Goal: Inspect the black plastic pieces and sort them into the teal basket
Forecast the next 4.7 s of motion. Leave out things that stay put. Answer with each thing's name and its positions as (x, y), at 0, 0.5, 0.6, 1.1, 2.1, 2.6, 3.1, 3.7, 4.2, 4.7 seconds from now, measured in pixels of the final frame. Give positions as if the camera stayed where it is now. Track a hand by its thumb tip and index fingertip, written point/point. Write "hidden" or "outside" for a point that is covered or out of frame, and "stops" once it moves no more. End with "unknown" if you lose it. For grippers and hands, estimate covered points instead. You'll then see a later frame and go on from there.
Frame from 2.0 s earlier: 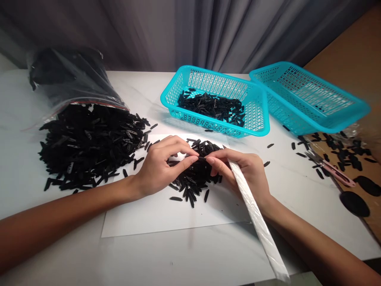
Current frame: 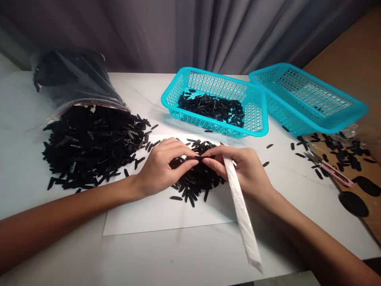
white paper-wrapped blade tool: (241, 211) (226, 199) (227, 201) (231, 203) (227, 197) (247, 146) (224, 195) (222, 198) (224, 197) (223, 193)
left hand: (198, 162)/(198, 157) (198, 161)/(197, 157) (198, 162)/(197, 157) (197, 160)/(197, 157) (199, 164)/(196, 162) (199, 171)/(198, 155) (195, 160)/(197, 155) stops
right hand: (205, 159)/(203, 160) (207, 161)/(204, 160) (206, 161)/(204, 160) (206, 162)/(204, 161) (209, 162)/(208, 161) (226, 125)/(231, 115) (201, 162)/(200, 158) (202, 162)/(201, 161) (204, 161)/(204, 160) (205, 162)/(205, 162)

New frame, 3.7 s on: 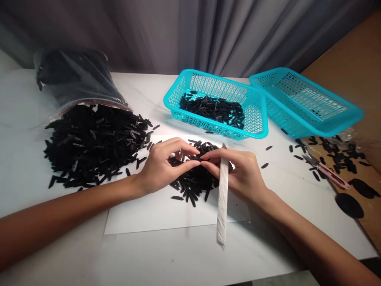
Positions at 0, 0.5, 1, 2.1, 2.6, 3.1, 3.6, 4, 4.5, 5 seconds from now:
white paper-wrapped blade tool: (223, 198) (224, 197) (223, 193) (247, 152) (220, 195) (225, 198) (233, 197) (244, 203) (239, 208) (231, 202)
small black plastic piece: (200, 159) (200, 159) (200, 160) (235, 120) hidden hidden hidden hidden hidden hidden
small black plastic piece: hidden hidden hidden hidden (200, 161) (201, 159) (207, 152) (210, 152) (210, 155) (206, 157)
left hand: (199, 162)/(198, 155) (199, 161)/(198, 156) (198, 161)/(196, 158) (200, 170)/(199, 154) (198, 163)/(199, 157) (197, 160)/(198, 156) (179, 156)/(193, 152) (169, 166)/(174, 173) stops
right hand: (203, 163)/(203, 161) (205, 162)/(205, 161) (206, 162)/(207, 162) (230, 127)/(234, 122) (201, 165)/(201, 160) (203, 162)/(204, 159) (210, 153)/(208, 157) (212, 152)/(211, 158) (211, 157)/(209, 157) (209, 161)/(208, 158)

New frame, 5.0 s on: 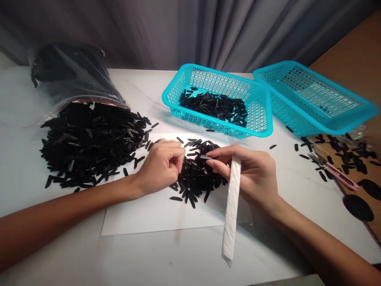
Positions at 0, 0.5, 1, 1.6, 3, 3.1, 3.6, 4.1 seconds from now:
white paper-wrapped blade tool: (232, 206) (226, 197) (212, 187) (259, 198) (274, 176) (274, 174) (274, 179) (271, 188)
small black plastic piece: hidden hidden hidden (207, 149) (198, 155) stops
left hand: (168, 165)/(173, 171) (167, 165)/(173, 172) (173, 156)/(184, 161) (178, 156)/(187, 159) (193, 154)/(192, 156) stops
right hand: (208, 161)/(208, 158) (209, 158)/(210, 156) (201, 166)/(199, 155) (205, 151)/(201, 153) (201, 154)/(198, 155) (201, 154)/(198, 155) (202, 155)/(198, 155) (202, 157)/(199, 155)

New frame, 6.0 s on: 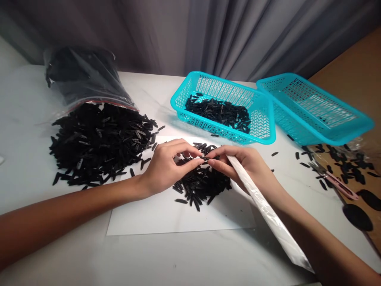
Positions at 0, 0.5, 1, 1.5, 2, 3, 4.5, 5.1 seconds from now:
white paper-wrapped blade tool: (266, 211) (273, 214) (269, 215) (276, 217) (319, 207) (272, 214) (233, 207) (231, 205)
right hand: (208, 160)/(207, 163) (207, 162)/(208, 164) (209, 163)/(209, 162) (221, 164)/(221, 164) (258, 157)/(252, 154) (212, 163)/(205, 156) (212, 166)/(214, 164) (208, 167)/(210, 166)

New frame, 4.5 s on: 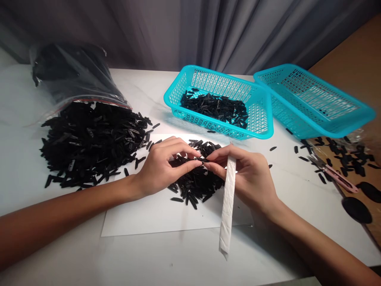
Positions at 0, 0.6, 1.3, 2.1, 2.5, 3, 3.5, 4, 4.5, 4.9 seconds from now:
white paper-wrapped blade tool: (228, 204) (226, 202) (232, 200) (230, 204) (233, 205) (230, 200) (228, 197) (294, 168) (220, 211) (216, 207)
left hand: (200, 161)/(199, 157) (199, 160)/(198, 158) (196, 158)/(198, 157) (198, 158)/(199, 156) (198, 157)/(199, 156) (196, 158)/(198, 156) (196, 159)/(196, 158) (192, 158)/(195, 158) (201, 164)/(200, 161) (202, 166)/(199, 160)
right hand: (207, 163)/(209, 161) (203, 164)/(205, 163) (207, 163)/(206, 157) (205, 161)/(206, 161) (205, 160)/(206, 161) (206, 160)/(206, 161) (206, 161)/(207, 161) (255, 119)/(250, 115) (196, 170)/(196, 169) (196, 171)/(194, 166)

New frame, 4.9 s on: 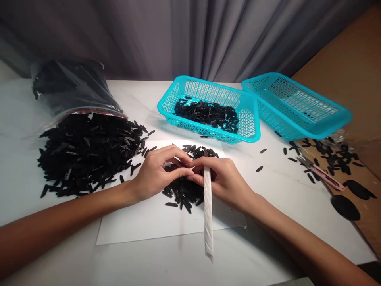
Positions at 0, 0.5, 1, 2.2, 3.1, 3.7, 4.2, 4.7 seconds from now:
white paper-wrapped blade tool: (208, 210) (207, 211) (209, 204) (208, 201) (207, 203) (207, 205) (209, 202) (250, 153)
left hand: (194, 171)/(190, 165) (194, 173)/(192, 164) (189, 164)/(191, 157) (187, 161)/(184, 156) (188, 162)/(186, 160) (189, 166)/(190, 165) (187, 164)/(189, 159) (192, 173)/(193, 170)
right hand: (188, 175)/(188, 171) (191, 169)/(189, 170) (194, 165)/(193, 166) (195, 165)/(196, 166) (194, 166)/(193, 167) (194, 168)/(192, 168) (194, 167)/(194, 167) (240, 124)/(245, 111)

